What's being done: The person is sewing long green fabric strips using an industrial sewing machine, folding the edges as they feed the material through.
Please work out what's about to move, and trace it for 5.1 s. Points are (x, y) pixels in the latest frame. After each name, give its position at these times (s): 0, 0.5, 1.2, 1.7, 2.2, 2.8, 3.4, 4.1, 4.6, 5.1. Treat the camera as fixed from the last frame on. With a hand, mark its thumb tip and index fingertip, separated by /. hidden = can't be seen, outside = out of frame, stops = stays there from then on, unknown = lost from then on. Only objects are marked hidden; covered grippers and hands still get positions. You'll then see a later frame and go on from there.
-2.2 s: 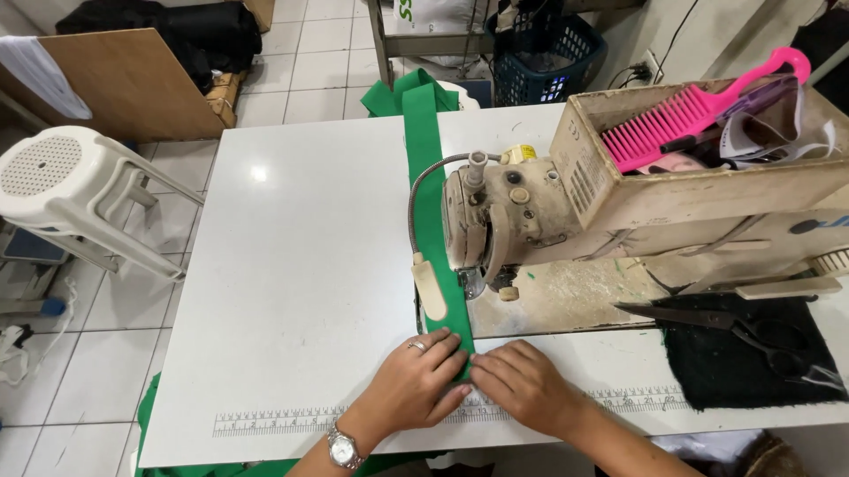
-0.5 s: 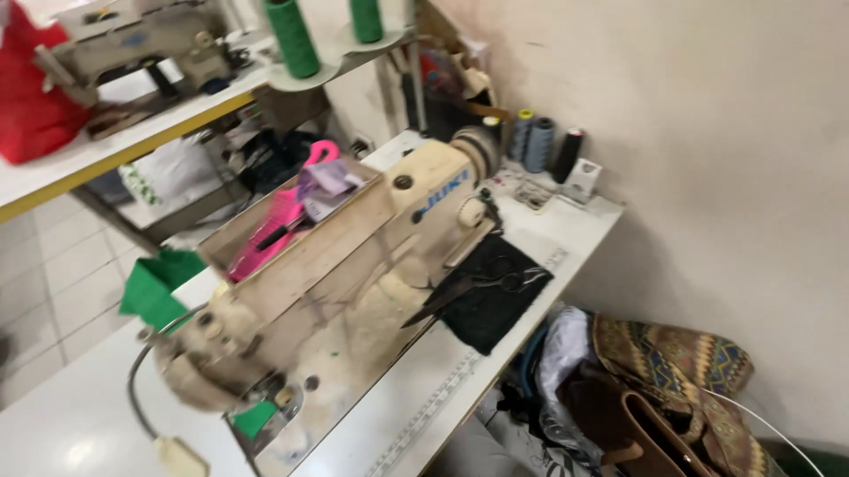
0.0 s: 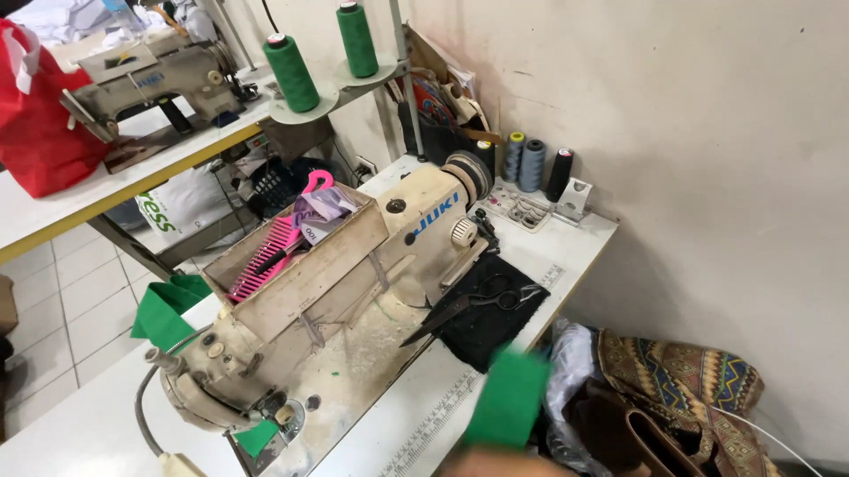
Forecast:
long green fabric strip: (509, 400) outside outside outside outside outside outside outside (266, 476) outside
right hand: (462, 439)/(464, 438) outside outside outside outside outside (294, 443)/(282, 439) outside outside (301, 455)/(298, 452)

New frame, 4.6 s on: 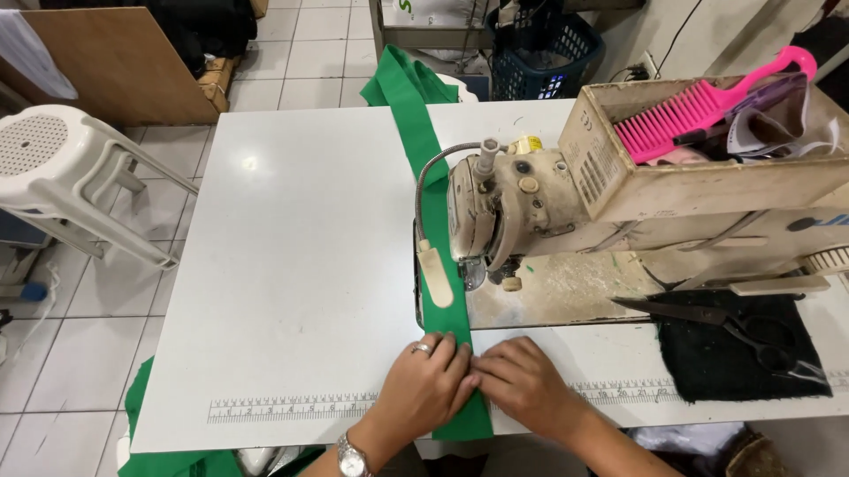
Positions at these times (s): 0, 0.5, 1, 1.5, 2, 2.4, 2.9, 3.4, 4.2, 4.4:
long green fabric strip: (447, 315) (463, 348) (444, 316) (452, 315) (452, 286) (447, 266) (441, 309) (451, 285) (448, 264) (446, 270)
left hand: (480, 377)/(469, 349) (463, 325)/(460, 316) (452, 398)/(461, 395) (474, 403)/(482, 384) (472, 337)/(465, 313) (463, 319)/(462, 308) (433, 398)/(448, 402) (490, 403)/(486, 360) (460, 312)/(455, 299) (495, 427)/(479, 408)
right hand: (472, 380)/(478, 379) (468, 317)/(465, 312) (470, 310)/(454, 292) (484, 400)/(477, 390) (474, 338)/(470, 333) (472, 304)/(463, 300) (465, 328)/(448, 314) (479, 409)/(482, 400) (469, 304)/(466, 301) (470, 302)/(462, 285)

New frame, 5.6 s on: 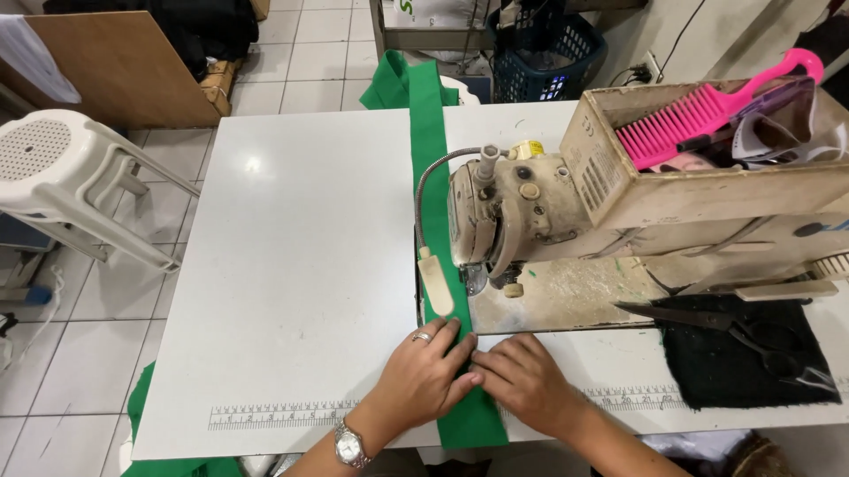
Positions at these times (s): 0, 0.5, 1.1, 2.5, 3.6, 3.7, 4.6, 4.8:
long green fabric strip: (447, 272) (446, 271) (446, 310) (448, 273) (463, 299) (462, 292) (438, 236) (434, 234)
left hand: (482, 374)/(473, 336) (487, 390)/(476, 362) (472, 425)/(467, 403) (458, 316)/(453, 304) (466, 407)/(447, 383) (481, 429)/(450, 384) (483, 370)/(470, 341) (477, 354)/(464, 328)
right hand: (475, 372)/(477, 369) (474, 309)/(467, 305) (479, 311)/(466, 291) (474, 317)/(467, 310) (459, 375)/(460, 368) (464, 384)/(462, 372) (467, 354)/(472, 348) (471, 340)/(467, 330)

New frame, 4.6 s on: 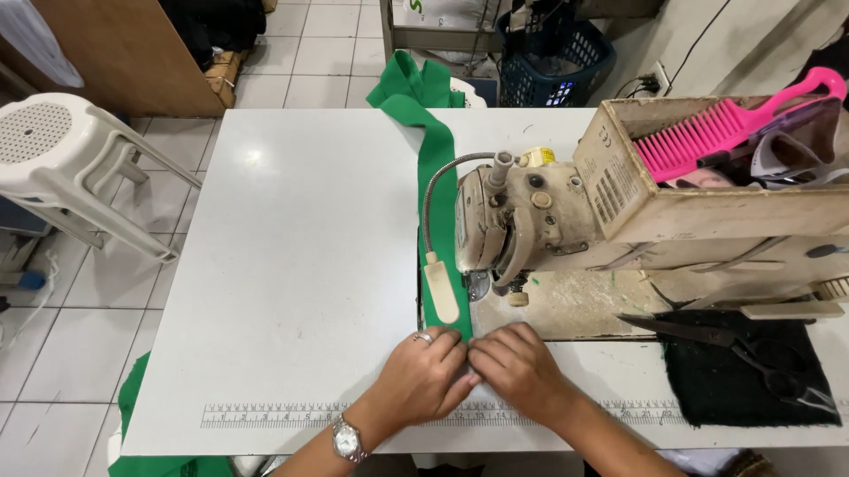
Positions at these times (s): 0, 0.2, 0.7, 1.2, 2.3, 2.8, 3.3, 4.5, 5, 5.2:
long green fabric strip: (443, 241) (438, 239) (411, 204) (427, 176) stops
long green fabric strip: hidden hidden hidden (185, 450) outside outside outside outside (432, 393) (443, 403)
left hand: (483, 379)/(470, 348) (477, 362)/(464, 334) (446, 319)/(442, 283) (316, 439)/(318, 411) outside outside outside/(395, 474) (376, 438)/(387, 442) (450, 322)/(449, 294) (440, 337)/(447, 340)
right hand: (467, 361)/(472, 355) (471, 346)/(467, 336) (473, 388)/(466, 359) outside unknown

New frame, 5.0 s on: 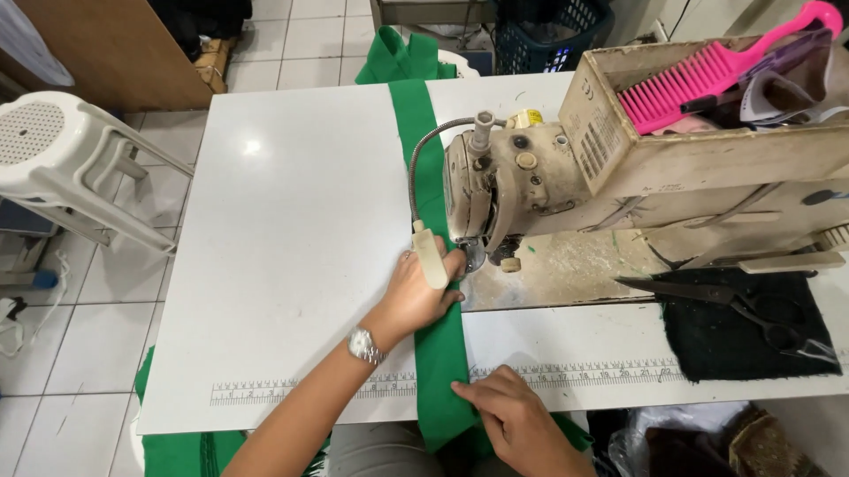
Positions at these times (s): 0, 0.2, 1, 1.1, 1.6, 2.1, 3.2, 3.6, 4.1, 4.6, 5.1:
long green fabric strip: (442, 364) (454, 374) (456, 372) (459, 381) (457, 349) (442, 317) (459, 297) (456, 315) (443, 307) (446, 304) (451, 269)
left hand: (457, 295)/(455, 267) (448, 310)/(454, 312) (454, 297)/(457, 306) (459, 316)/(460, 328) (464, 278)/(464, 268) (449, 396)/(459, 413) (478, 330)/(470, 297) (450, 276)/(447, 257) (444, 390)/(456, 390) (492, 429)/(482, 410) (480, 342)/(471, 308)
right hand: (479, 401)/(451, 384) (468, 402)/(466, 389) (479, 357)/(468, 354) (478, 345)/(469, 342) (471, 291)/(470, 293) (486, 295)/(477, 278) (474, 333)/(476, 333) (474, 289)/(469, 288) (473, 312)/(455, 283) (482, 394)/(470, 378) (475, 346)/(480, 347)

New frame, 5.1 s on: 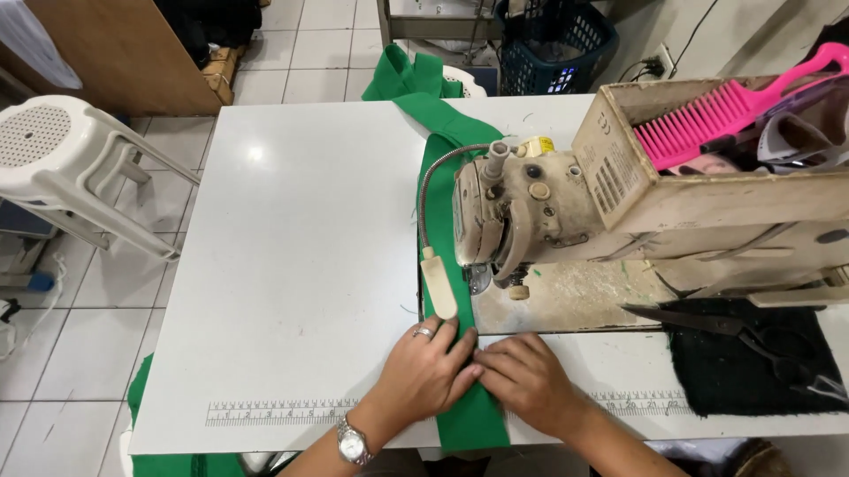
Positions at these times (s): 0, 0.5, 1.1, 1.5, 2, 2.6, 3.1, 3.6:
long green fabric strip: (455, 291) (453, 282) (448, 311) (452, 319) (454, 282) (452, 271) (442, 317) (454, 304)
left hand: (483, 367)/(475, 331) (463, 300)/(456, 276) (449, 416)/(460, 412) (495, 475)/(489, 428) (485, 360)/(477, 331) (464, 309)/(457, 291) (450, 408)/(457, 417) (490, 414)/(488, 378)
right hand: (478, 372)/(483, 372) (473, 314)/(474, 312) (480, 343)/(464, 312) (491, 431)/(476, 409) (475, 362)/(484, 365) (473, 305)/(467, 300) (471, 342)/(449, 327) (490, 416)/(493, 414)

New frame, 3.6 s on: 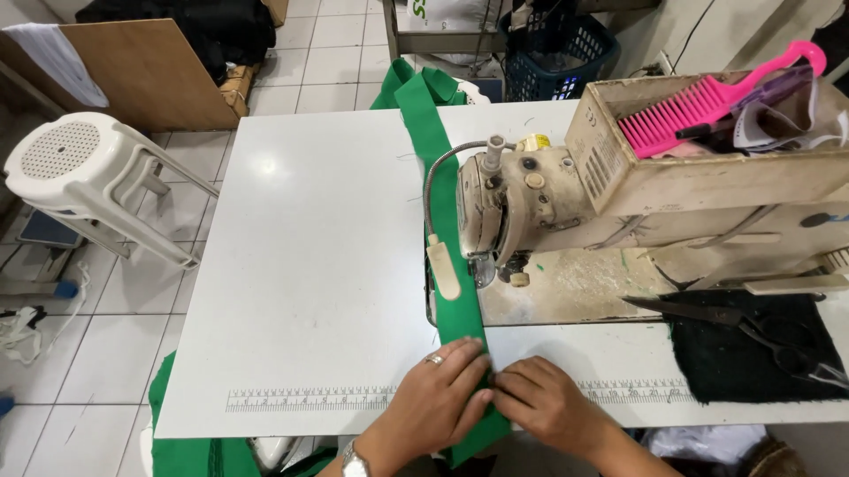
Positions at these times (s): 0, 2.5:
left hand: (493, 392)/(491, 360) (453, 443)/(471, 426)
right hand: (494, 396)/(497, 395) outside

